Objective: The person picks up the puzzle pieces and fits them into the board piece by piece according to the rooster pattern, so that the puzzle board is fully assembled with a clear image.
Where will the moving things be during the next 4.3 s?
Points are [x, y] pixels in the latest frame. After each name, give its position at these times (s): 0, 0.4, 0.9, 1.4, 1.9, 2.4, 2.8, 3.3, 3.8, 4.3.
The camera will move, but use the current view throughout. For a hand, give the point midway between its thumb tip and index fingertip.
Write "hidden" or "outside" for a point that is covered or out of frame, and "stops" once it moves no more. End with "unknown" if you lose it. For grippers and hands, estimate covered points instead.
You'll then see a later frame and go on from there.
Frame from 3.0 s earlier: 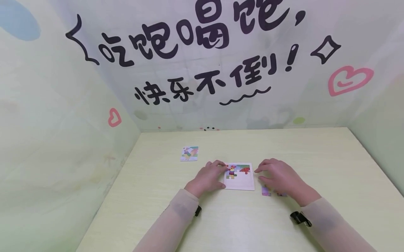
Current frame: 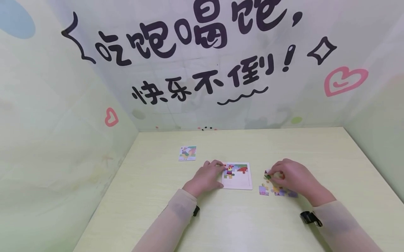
green rooster-body puzzle piece: [268, 176] [260, 173] [248, 174] [240, 174] [237, 174] stops
right hand: [274, 179] [265, 178] [252, 176] [245, 177] [241, 177] stops

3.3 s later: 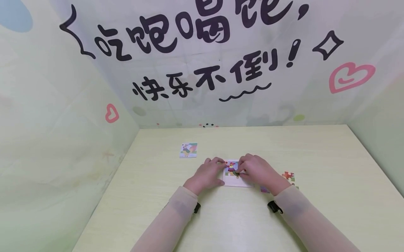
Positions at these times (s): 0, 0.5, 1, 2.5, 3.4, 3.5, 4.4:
right hand: [241, 175] [240, 174] [242, 176] [282, 174] [293, 179] [293, 179] [288, 178]

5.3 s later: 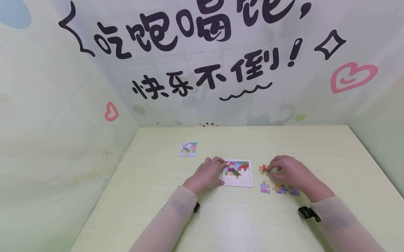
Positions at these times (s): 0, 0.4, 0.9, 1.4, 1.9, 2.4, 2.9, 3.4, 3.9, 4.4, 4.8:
red-orange rooster-tail puzzle piece: [264, 169] [258, 170] [251, 170] [246, 171] stops
right hand: [271, 175] [264, 175] [257, 176] [251, 177] [249, 177] [249, 177] [248, 177] [246, 176] [246, 176] [253, 176] [261, 178]

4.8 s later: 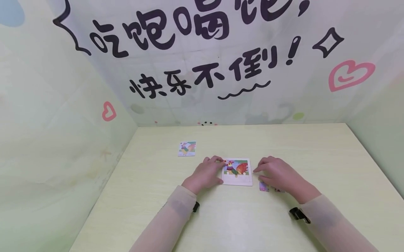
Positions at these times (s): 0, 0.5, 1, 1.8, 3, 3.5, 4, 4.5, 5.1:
purple corner puzzle piece: [264, 186] [264, 186] [264, 186] [263, 186] [246, 178] [236, 178] [230, 179] stops
right hand: [260, 177] [265, 181] [265, 187] [266, 190] [250, 182] [239, 182] [233, 182] stops

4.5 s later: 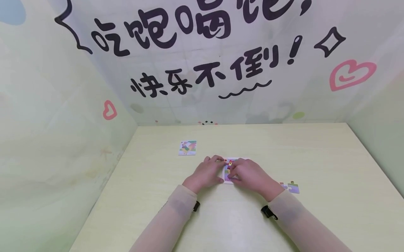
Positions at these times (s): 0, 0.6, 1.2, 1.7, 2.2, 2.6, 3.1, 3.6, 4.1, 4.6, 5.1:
yellow and purple puzzle piece: [283, 186] [283, 186] [283, 186] [283, 186] [283, 186] [283, 186] [281, 186] [281, 186] [274, 183] [261, 178] [249, 176]
right hand: [232, 181] [233, 181] [250, 180] [264, 179] [273, 180] [279, 186] [283, 190] [284, 189] [279, 187] [265, 182] [254, 179]

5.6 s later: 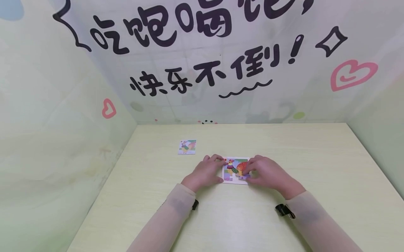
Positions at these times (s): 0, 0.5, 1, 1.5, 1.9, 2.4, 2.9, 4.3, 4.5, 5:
right hand: [246, 179] [243, 181] [242, 182] [241, 181] [240, 181] [239, 179] [238, 180] [254, 179] [259, 179] [269, 180]

